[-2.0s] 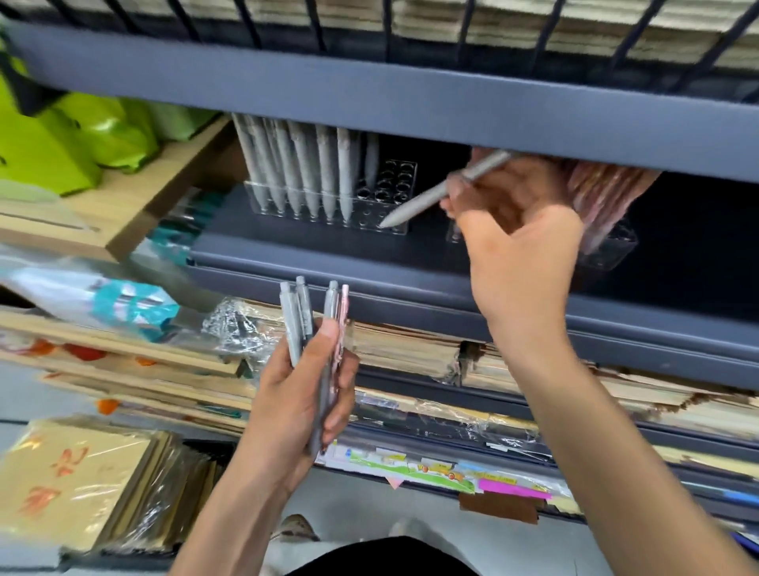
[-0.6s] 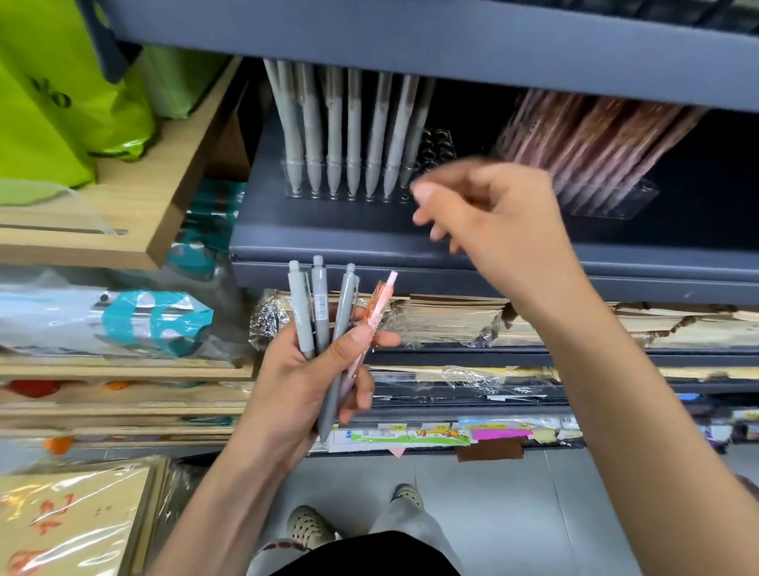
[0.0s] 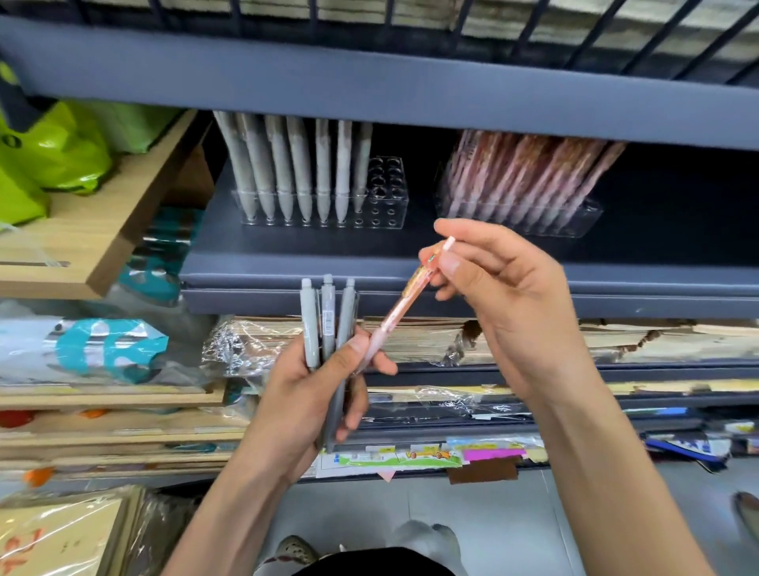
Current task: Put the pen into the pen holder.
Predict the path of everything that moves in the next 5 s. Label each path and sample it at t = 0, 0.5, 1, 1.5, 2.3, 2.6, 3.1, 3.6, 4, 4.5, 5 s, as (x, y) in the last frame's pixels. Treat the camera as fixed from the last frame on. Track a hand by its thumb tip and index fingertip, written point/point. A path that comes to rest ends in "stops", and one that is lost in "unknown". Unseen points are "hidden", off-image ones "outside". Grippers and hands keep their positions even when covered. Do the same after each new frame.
pink patterned pen: (404, 303) (660, 219) (652, 154) (579, 169) (653, 169) (653, 169) (585, 165) (585, 163) (574, 165) (670, 172) hidden
gray pen: (344, 338) (515, 326) (567, 333) (584, 317) (606, 308) (619, 308) (609, 327) (599, 339) (597, 344) (613, 341) (541, 298)
gray pen with barcode label: (328, 333) (508, 325) (559, 331) (574, 317) (589, 295) (591, 304) (589, 330) (578, 343) (576, 348) (595, 346) (485, 355)
light gray pen: (311, 330) (492, 324) (547, 332) (559, 317) (575, 294) (576, 303) (576, 329) (565, 345) (564, 351) (581, 348) (471, 360)
left hand: (363, 340)/(373, 353) (541, 319)/(537, 324) (583, 333)/(568, 347) (603, 309)/(588, 307) (625, 303)/(616, 319) (620, 309)/(611, 322) (625, 331)/(608, 349) (612, 348)/(596, 356) (613, 354)/(594, 363) (626, 347)/(615, 356) (508, 353)/(518, 366)
right hand: (442, 262)/(435, 233) (644, 226)/(653, 208) (661, 154)/(680, 146) (603, 147)/(604, 119) (630, 265)/(621, 249) (658, 236)/(655, 232) (581, 167)/(577, 155) (596, 154)/(585, 136) (580, 149)/(577, 125) (636, 301)/(623, 297) (548, 300)/(537, 282)

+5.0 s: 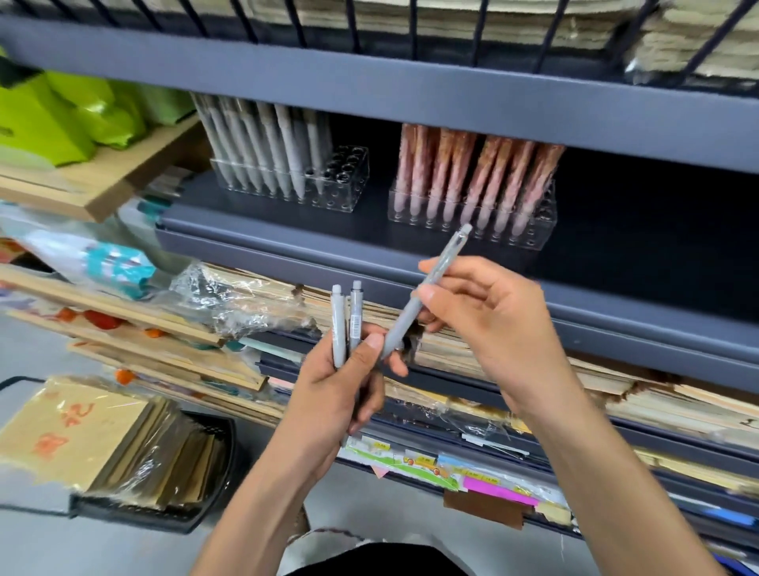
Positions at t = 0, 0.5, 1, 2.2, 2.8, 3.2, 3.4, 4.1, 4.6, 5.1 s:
gray pen: (425, 292) (334, 144) (322, 141) (289, 146) (310, 151) (315, 152) (290, 150) stops
gray pen with barcode label: (355, 333) (207, 280) (162, 254) (194, 248) (196, 250) (188, 245) (182, 238) (308, 129) (328, 125) (325, 133)
light gray pen: (338, 333) (210, 281) (169, 255) (187, 255) (184, 253) (181, 250) (177, 243) (208, 272) stops
left hand: (377, 337)/(390, 353) (227, 280)/(252, 303) (190, 252)/(197, 274) (212, 258)/(225, 271) (205, 258)/(224, 273) (202, 253)/(223, 267) (196, 246)/(223, 262) (212, 248)/(223, 275) (198, 264)/(229, 269) (200, 281)/(221, 270)
right hand: (423, 293)/(418, 274) (329, 147)/(320, 150) (308, 125)/(335, 122) (308, 160)/(307, 154) (309, 148)/(320, 148) (312, 157)/(324, 156) (303, 155)/(312, 151) (349, 133)/(347, 138) (346, 96)/(366, 94) (353, 131)/(345, 141)

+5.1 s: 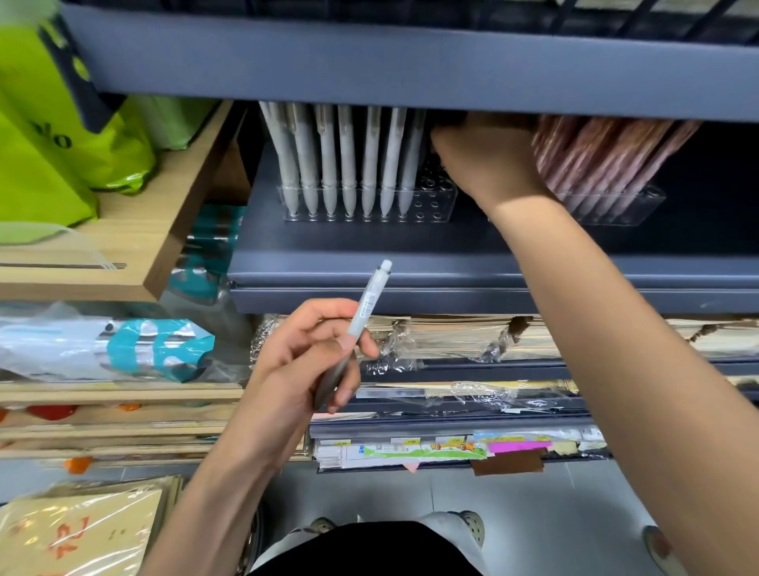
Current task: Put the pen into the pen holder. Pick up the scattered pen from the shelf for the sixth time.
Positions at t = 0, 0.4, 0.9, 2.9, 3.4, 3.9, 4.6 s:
light gray pen: (353, 333) (356, 332) (377, 282) hidden hidden hidden hidden
left hand: (354, 344)/(366, 323) (358, 342)/(367, 322) (367, 313)/(365, 290) (327, 287)/(348, 267) (358, 524)/(374, 529) outside outside
right hand: (448, 130)/(442, 142) (445, 131)/(439, 148) (390, 256)/(388, 253) (503, 146)/(482, 141) outside outside outside

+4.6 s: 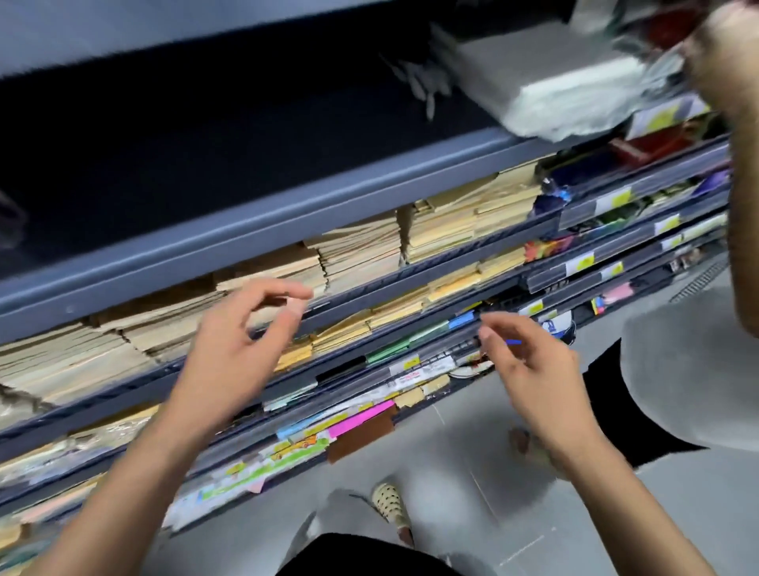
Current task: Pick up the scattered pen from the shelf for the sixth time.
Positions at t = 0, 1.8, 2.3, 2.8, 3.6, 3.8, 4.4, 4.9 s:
bunch of gray and pink pens: (425, 81) hidden hidden (371, 105) (361, 108) (358, 108) (352, 112) (363, 121)
right hand: (483, 331)/(479, 318) (446, 168)/(447, 135) (446, 168)/(447, 135) (445, 172)/(444, 136) (411, 77)/(413, 64) (391, 66)/(397, 73) (381, 75)/(373, 78) (398, 88)/(376, 87)

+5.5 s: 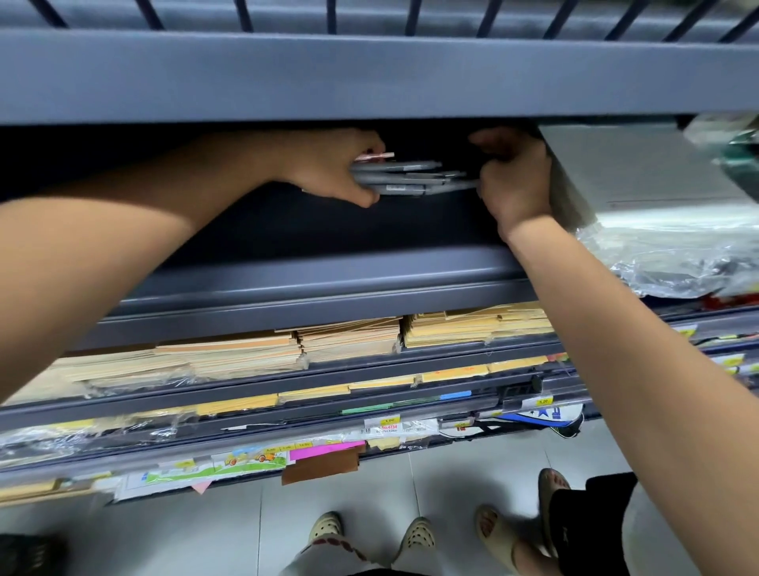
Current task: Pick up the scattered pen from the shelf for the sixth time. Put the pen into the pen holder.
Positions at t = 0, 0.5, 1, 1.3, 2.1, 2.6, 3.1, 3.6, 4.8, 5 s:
bunch of gray and pink pens: (391, 177) (354, 167) (332, 160) (325, 153) (357, 176) (332, 175) (302, 192) (121, 514) outside outside
gray pen: (457, 186) (433, 181) (411, 186) (368, 194) (448, 206) (468, 187) (458, 184) (357, 372) outside outside
left hand: (372, 198)/(377, 162) (332, 192)/(328, 159) (314, 178)/(312, 147) (318, 171)/(317, 147) (373, 204)/(335, 144) (331, 196)/(293, 213) (318, 199)/(292, 223) (189, 497)/(168, 501) outside outside
right hand: (495, 175)/(471, 142) (472, 176)/(447, 157) (444, 180)/(430, 167) (403, 187)/(389, 172) (466, 193)/(443, 191) (460, 185)/(481, 173) (456, 182)/(463, 188) (367, 383)/(354, 374) outside outside

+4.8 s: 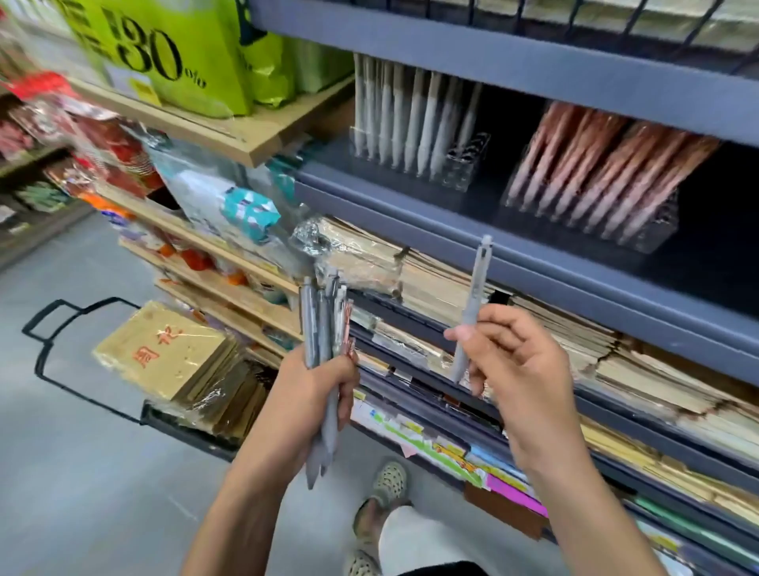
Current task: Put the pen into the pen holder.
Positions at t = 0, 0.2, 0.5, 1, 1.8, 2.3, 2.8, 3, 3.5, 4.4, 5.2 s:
bunch of gray and pink pens: (323, 368) (321, 306) (323, 238) (333, 229) (345, 234) (360, 235) (355, 242) (350, 251) (344, 252) (336, 255) (324, 256)
gray pen: (472, 309) (468, 255) (507, 167) (470, 122) (441, 109) (441, 109) (441, 109) (441, 109) (441, 109) hidden hidden
gray pen: hidden hidden hidden hidden (367, 185) (383, 189) (387, 185) (433, 166) (449, 110) (454, 132) (430, 120)
left hand: (360, 382)/(348, 386) (354, 320)/(345, 317) (348, 257)/(342, 251) (354, 239)/(350, 236) (356, 251)/(356, 244) (379, 251)/(381, 247) (370, 260)/(379, 256) (364, 265)/(380, 262) (358, 258)/(371, 266) (349, 260)/(361, 268) (340, 273)/(339, 269)
right hand: (460, 332)/(467, 314) (455, 276)/(456, 267) (484, 177)/(493, 170) (478, 115)/(483, 123) (405, 135)/(402, 138) (407, 174)/(402, 174) (403, 184)/(397, 184) (465, 153)/(460, 152) (488, 92)/(478, 94) (467, 96)/(488, 117) (382, 204)/(380, 206)

